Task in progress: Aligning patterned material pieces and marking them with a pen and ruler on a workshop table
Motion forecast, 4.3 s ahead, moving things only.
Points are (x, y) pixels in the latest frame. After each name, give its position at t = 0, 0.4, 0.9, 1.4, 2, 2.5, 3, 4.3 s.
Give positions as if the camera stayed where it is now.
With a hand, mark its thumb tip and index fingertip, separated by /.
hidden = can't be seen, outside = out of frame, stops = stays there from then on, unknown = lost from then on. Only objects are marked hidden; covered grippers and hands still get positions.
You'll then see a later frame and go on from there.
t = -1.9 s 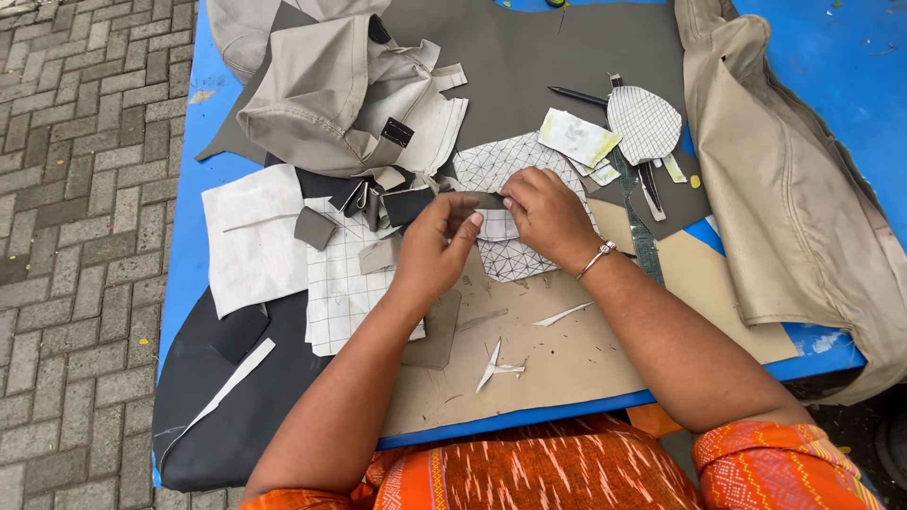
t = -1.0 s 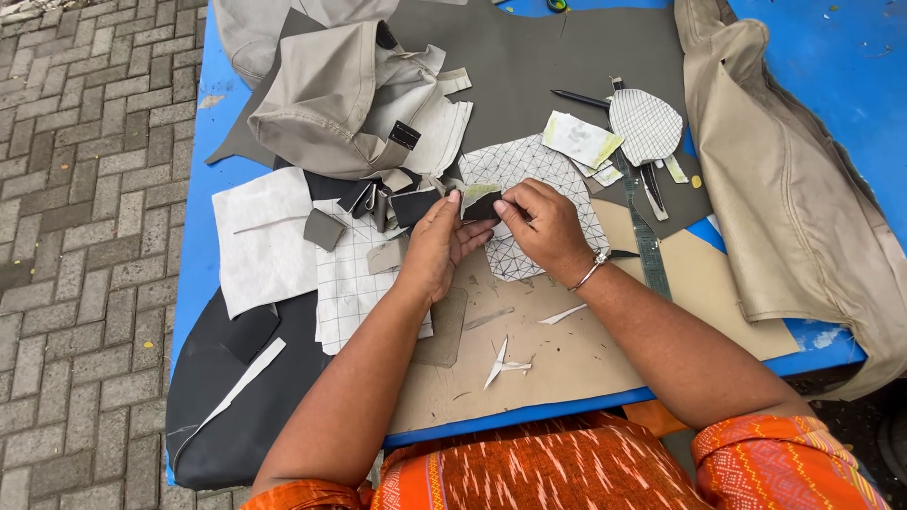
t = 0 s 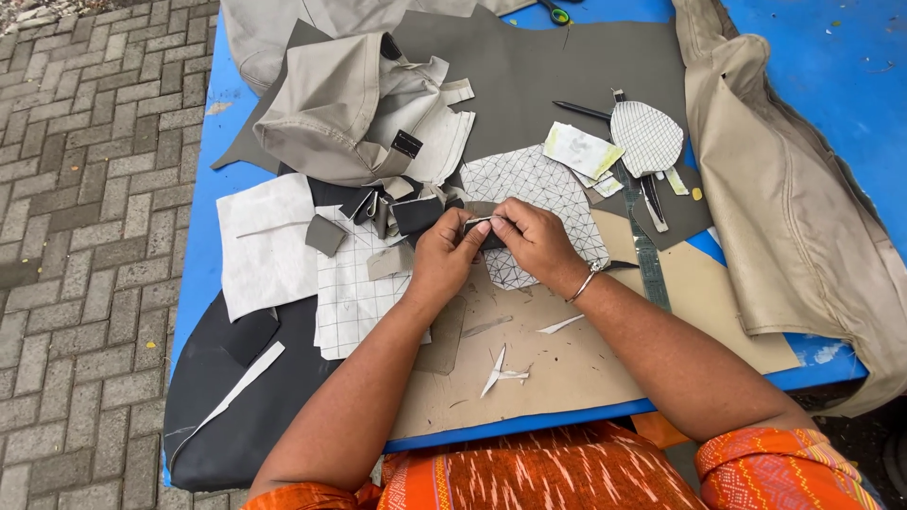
small black leather piece with pale backing: (483, 232) (484, 233) (485, 221) (442, 218) hidden hidden hidden hidden
left hand: (481, 222)/(481, 227) (476, 217)/(478, 223) (483, 219)/(484, 222) (421, 195)/(371, 143) (453, 206)/(461, 198) (477, 218)/(479, 212) (473, 216)/(479, 222) (460, 208)/(469, 208)
right hand: (494, 219)/(497, 226) (495, 216)/(495, 228) (498, 214)/(498, 224) (487, 235)/(492, 234) (490, 219)/(490, 222) (499, 211)/(504, 212) (494, 214)/(496, 225) (473, 251)/(483, 219)

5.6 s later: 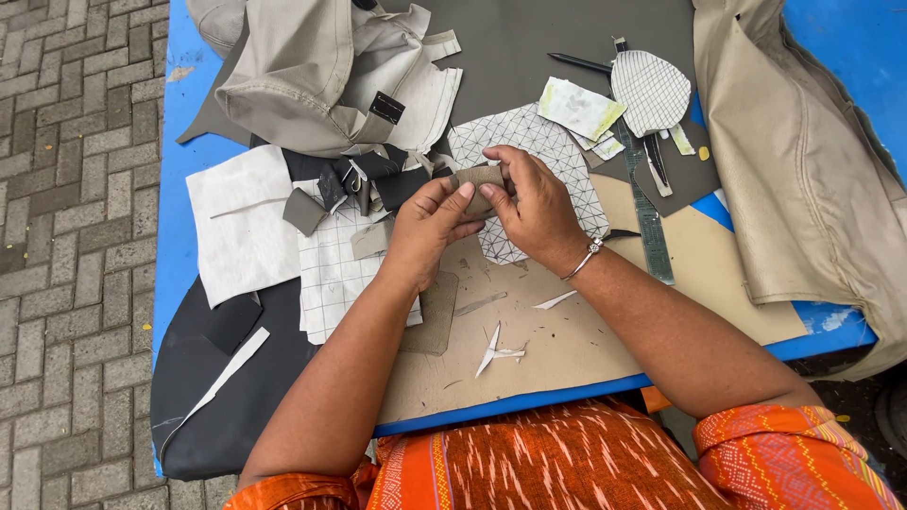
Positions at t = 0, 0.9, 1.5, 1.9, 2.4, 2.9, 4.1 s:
taupe leather piece: (479, 188) (482, 203) (374, 166) (320, 172) stops
taupe leather piece: hidden hidden (468, 196) (472, 182) (468, 192) (470, 186) (449, 188)
left hand: (470, 183)/(477, 179) (473, 194)/(474, 205) (365, 150)/(304, 113) (452, 178)/(472, 199) (430, 168)/(479, 191) (437, 166)/(461, 173) (435, 171)/(439, 164)
right hand: (485, 183)/(487, 152) (491, 179)/(498, 195) (466, 230)/(469, 191) (484, 192)/(491, 184) (476, 188)/(469, 190) (485, 177)/(497, 183) (483, 178)/(489, 175)

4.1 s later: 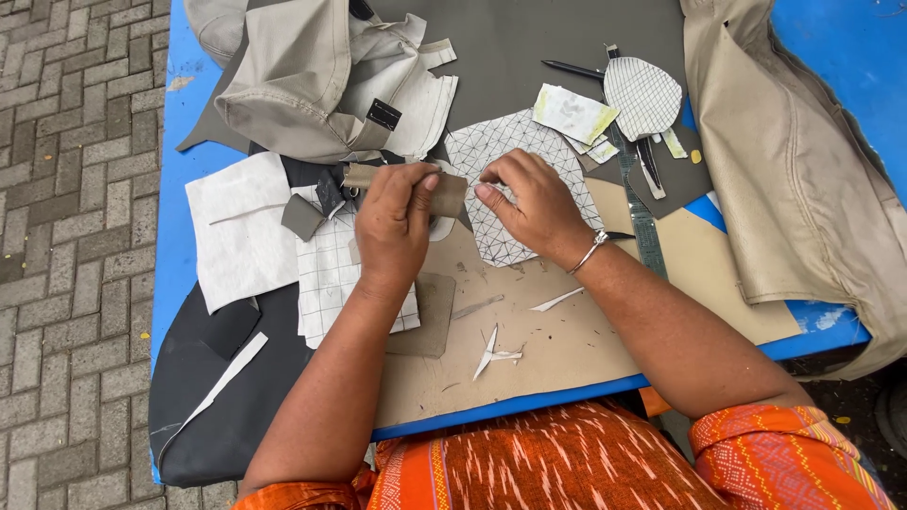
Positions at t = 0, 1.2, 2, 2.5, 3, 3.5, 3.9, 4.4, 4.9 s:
taupe leather piece: (445, 194) (373, 175) stops
larger black leather piece with white and yellow backing: (574, 112) (454, 175) (481, 195) (482, 218) (467, 211) (403, 189) (406, 197) hidden hidden
taupe leather piece with white backing strip: hidden (558, 155) (558, 155) (558, 155) (558, 155) (544, 148) (507, 164) (462, 195) (496, 196)
left hand: (432, 177)/(435, 171) (439, 185)/(449, 176) (468, 195)/(472, 188) (469, 195)/(471, 205) (467, 196)/(461, 198) (378, 164)/(362, 125) (493, 216)/(483, 188) (440, 188)/(448, 185) (451, 193)/(429, 161)
right hand: (479, 185)/(485, 181) (464, 239)/(453, 209) (485, 192)/(486, 149) (490, 191)/(502, 208) (486, 194)/(496, 209) (553, 176)/(559, 137) (533, 165)/(534, 161) (485, 220)/(474, 210) (505, 175)/(506, 176)

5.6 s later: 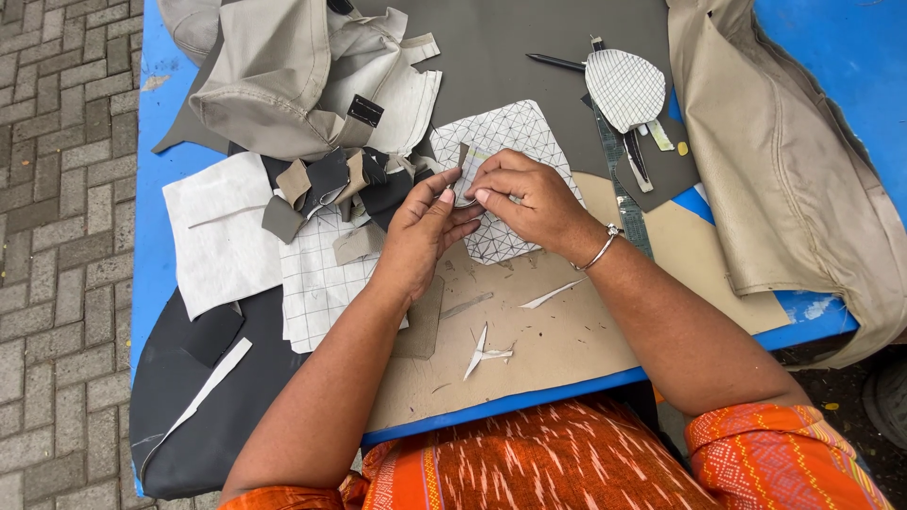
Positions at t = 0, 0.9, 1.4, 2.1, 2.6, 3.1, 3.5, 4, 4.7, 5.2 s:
taupe leather piece with white backing strip: (466, 173) (446, 162) stops
small black leather piece with pale backing: hidden (475, 170) (474, 184) (465, 195) (472, 194) (380, 170) stops
small black leather piece with white grid backing: (486, 170) (486, 170) (486, 170) (486, 170) (486, 170) (483, 172) (485, 177) (484, 167) (455, 187) (452, 190)
left hand: (449, 192)/(458, 171) (484, 218)/(464, 172) (469, 198)/(464, 164) (463, 200)/(466, 203) (464, 199)/(462, 197) (449, 209)/(467, 178) (473, 216)/(481, 197) (473, 212)/(471, 190) (460, 181)/(468, 186) (465, 197)/(461, 202)
right hand: (478, 189)/(471, 196) (491, 175)/(477, 174) (477, 179)/(477, 153) (483, 189)/(482, 196) (492, 175)/(483, 199) (502, 195)/(502, 190) (490, 203)/(498, 185) (506, 189)/(501, 183) (467, 199)/(460, 166) (470, 194)/(475, 201)

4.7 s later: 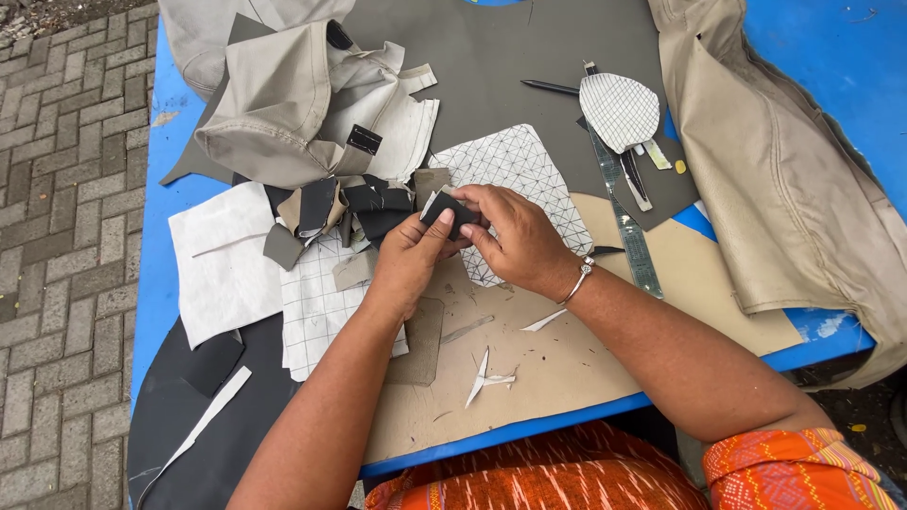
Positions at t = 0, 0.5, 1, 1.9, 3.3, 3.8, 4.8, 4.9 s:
taupe leather piece with white backing strip: (432, 184) (432, 184) (432, 184) (432, 184) (474, 209) (481, 211) (462, 210) (462, 210)
small black leather piece with white grid backing: (449, 214) (448, 216) (452, 221) (393, 162) stops
left hand: (456, 207)/(465, 211) (462, 222)/(458, 227) (447, 215)/(453, 220) (442, 231)/(440, 224) (485, 250)/(483, 225) (488, 266)/(483, 224) (501, 276)/(484, 232) (503, 277)/(485, 233)
right hand: (463, 224)/(455, 192) (466, 219)/(472, 225) (467, 211)/(472, 217) (471, 241)/(459, 203) (491, 216)/(480, 186) (497, 209)/(492, 182) (497, 231)/(474, 216) (496, 227)/(474, 216)

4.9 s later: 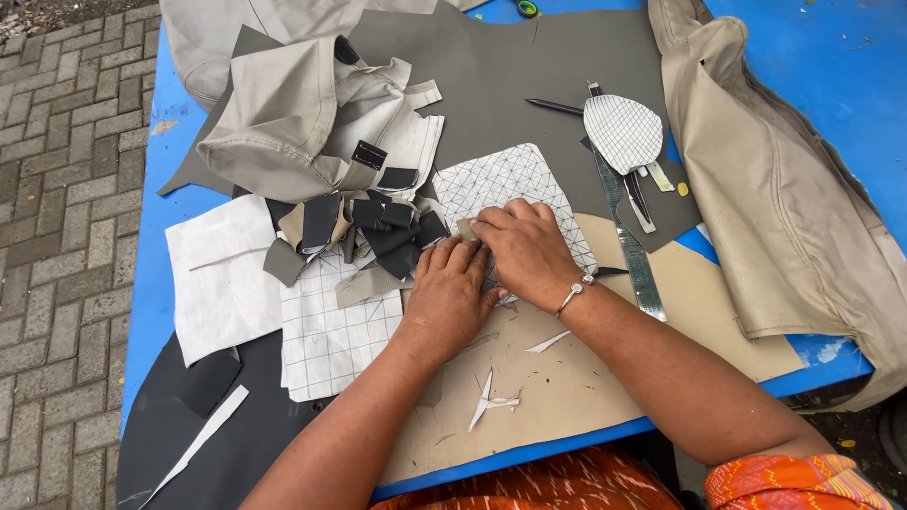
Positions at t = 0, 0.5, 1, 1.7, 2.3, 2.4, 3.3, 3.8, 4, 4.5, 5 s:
taupe leather piece with white backing strip: (468, 228) (478, 225) (477, 226) (547, 183) (559, 192) stops
small folded black leather piece: hidden hidden hidden hidden hidden (482, 232) (485, 241) (484, 242) (495, 233) (484, 212) (467, 219)
left hand: (506, 294)/(487, 249) (504, 295)/(487, 249) (506, 296)/(487, 251) (403, 233)/(408, 210) (476, 253)/(488, 240) (481, 259)/(491, 246) (492, 290)/(490, 262) (494, 298)/(490, 264) (473, 267)/(480, 249) (456, 246)/(458, 222) (467, 237)/(463, 230)
right hand: (499, 244)/(478, 233) (509, 244)/(493, 247) (501, 254)/(500, 245) (553, 189)/(546, 173) (496, 222)/(488, 214) (493, 231)/(483, 212) (507, 248)/(491, 249) (504, 265)/(490, 250) (506, 239)/(504, 232) (504, 208)/(498, 204) (477, 236)/(481, 227)

